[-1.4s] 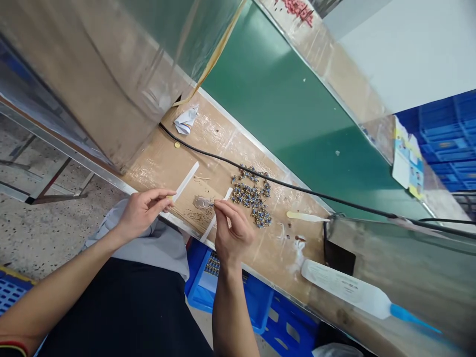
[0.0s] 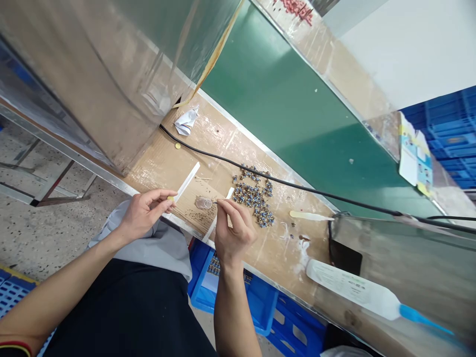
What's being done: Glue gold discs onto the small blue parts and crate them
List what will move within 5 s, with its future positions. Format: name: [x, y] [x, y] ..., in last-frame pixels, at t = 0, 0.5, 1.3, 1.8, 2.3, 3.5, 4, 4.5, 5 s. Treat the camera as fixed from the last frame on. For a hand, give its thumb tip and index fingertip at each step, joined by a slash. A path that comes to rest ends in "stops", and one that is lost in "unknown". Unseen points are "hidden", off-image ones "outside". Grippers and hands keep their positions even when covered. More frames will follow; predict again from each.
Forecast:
small gold disc: [170, 198] [170, 198] [170, 200] [170, 199] [173, 204] [192, 227] [192, 228] [192, 235] [194, 239]
small blue metal part: [214, 201] [214, 201] [215, 203] [214, 205] [216, 207] [198, 227] [196, 231] [194, 236] [197, 244]
left hand: [172, 201]/[177, 195] [173, 201]/[177, 195] [173, 203]/[177, 196] [173, 203]/[178, 196] [177, 209]/[177, 200] [195, 232]/[204, 220] [193, 232]/[206, 220] [192, 237]/[209, 231] [192, 242]/[200, 241]
right hand: [222, 206]/[216, 201] [222, 203]/[217, 200] [222, 207]/[217, 204] [221, 208]/[216, 205] [221, 210]/[218, 205] [205, 230]/[203, 227] [205, 235]/[200, 231] [203, 245]/[195, 240] [196, 257]/[196, 262]

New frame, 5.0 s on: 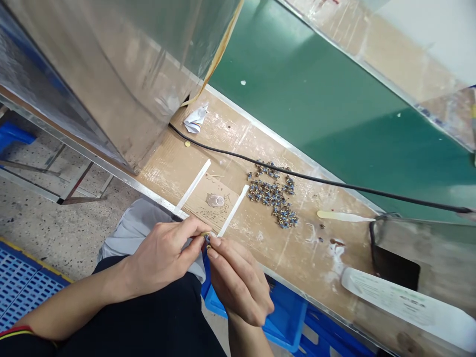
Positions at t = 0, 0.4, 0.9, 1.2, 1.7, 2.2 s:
small gold disc: [205, 235] [208, 236] [213, 237] [217, 241] hidden hidden
small blue metal part: [207, 240] [206, 241] [215, 247] [220, 252] [227, 247] hidden
left hand: [202, 238]/[211, 237] [199, 238]/[210, 238] [206, 237]/[213, 240] [208, 240]/[216, 247] [222, 240]/[217, 241] [232, 271]/[228, 260]
right hand: [207, 253]/[206, 257] [206, 254]/[208, 255] [227, 250]/[238, 248] [223, 242]/[227, 243] [241, 252]/[247, 247] [285, 291]/[277, 284]

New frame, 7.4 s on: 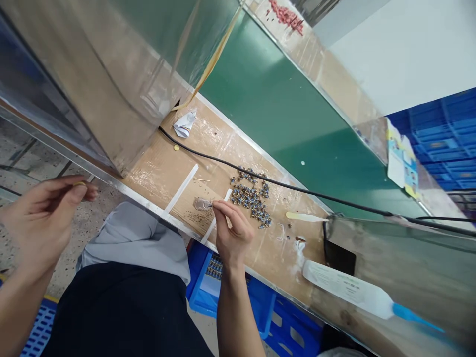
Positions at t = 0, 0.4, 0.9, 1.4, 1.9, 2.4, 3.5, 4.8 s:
small gold disc: [80, 184] [109, 208] [110, 208] [113, 209] [114, 211] [115, 210] [180, 230] [184, 235]
small blue metal part: [210, 205] [209, 206] [209, 206] [215, 205] [213, 207] [212, 207] [200, 228] [192, 237]
left hand: [90, 185]/[85, 178] [115, 210]/[114, 201] [116, 209]/[115, 201] [118, 211]/[117, 204] [120, 212]/[119, 205] [121, 211]/[120, 205] [181, 232]/[187, 224] [189, 241]/[196, 227]
right hand: [218, 209]/[212, 205] [217, 208]/[211, 205] [217, 210]/[211, 206] [221, 209]/[217, 206] [221, 209]/[216, 206] [220, 209]/[214, 207] [204, 234]/[203, 231] [201, 239]/[199, 238]

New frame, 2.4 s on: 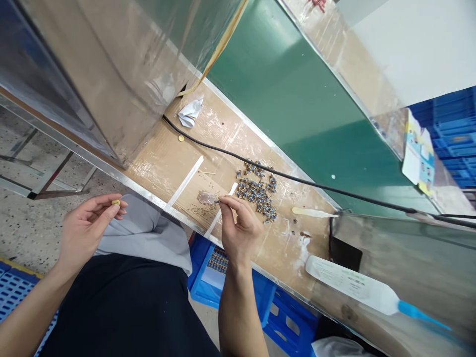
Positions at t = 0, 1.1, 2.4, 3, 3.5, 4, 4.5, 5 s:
small gold disc: [116, 202] [183, 223] [187, 228] [186, 229] [185, 230] [188, 233] [191, 234] [195, 236]
small blue metal part: [216, 200] [205, 221] [196, 231] [194, 230] [191, 229] [190, 237] [189, 241] [198, 245]
left hand: [122, 204]/[121, 197] [184, 225]/[191, 218] [193, 234]/[200, 220] [192, 235]/[203, 220] [185, 233]/[197, 222] [183, 237]/[197, 229] [184, 238]/[197, 238] [189, 238]/[210, 226]
right hand: [225, 202]/[219, 200] [209, 227]/[208, 225] [205, 233]/[204, 232] [200, 232]/[199, 231] [197, 236]/[196, 235] [195, 244]/[197, 245] [191, 252]/[188, 255] [205, 239]/[206, 237]

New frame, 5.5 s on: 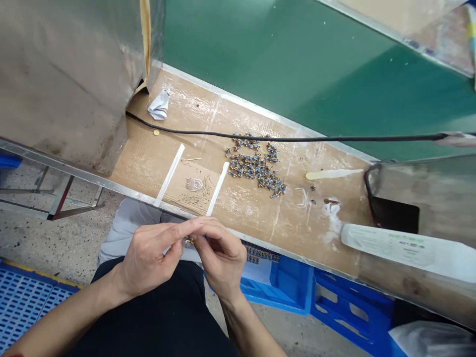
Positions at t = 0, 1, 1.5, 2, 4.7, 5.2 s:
left hand: [178, 234]/[206, 220] [206, 241]/[209, 217] [199, 236]/[194, 216] [195, 236]/[192, 214] unknown
right hand: [193, 231]/[189, 234] [282, 255]/[280, 258] unknown

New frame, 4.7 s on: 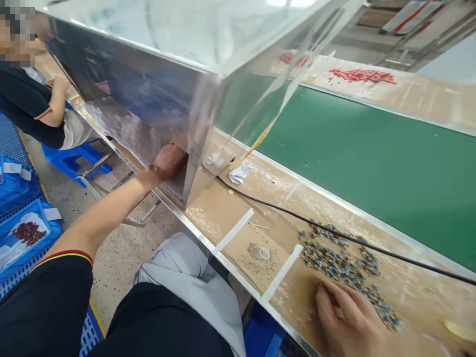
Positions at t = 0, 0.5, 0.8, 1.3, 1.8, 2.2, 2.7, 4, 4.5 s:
small gold disc: hidden hidden hidden [183, 229] [183, 228] [183, 229] [185, 232] [220, 254] [237, 263]
small blue metal part: hidden [316, 281] [277, 257] [270, 252] [268, 251] [277, 255] [277, 257] [282, 270] [250, 267]
right hand: [318, 287]/[312, 277] [320, 284]/[316, 280] [286, 264]/[284, 260] [279, 259]/[273, 253] [277, 259]/[268, 253] [284, 261]/[279, 256] [285, 261]/[280, 257] [287, 275]/[286, 269] [255, 276]/[257, 269]

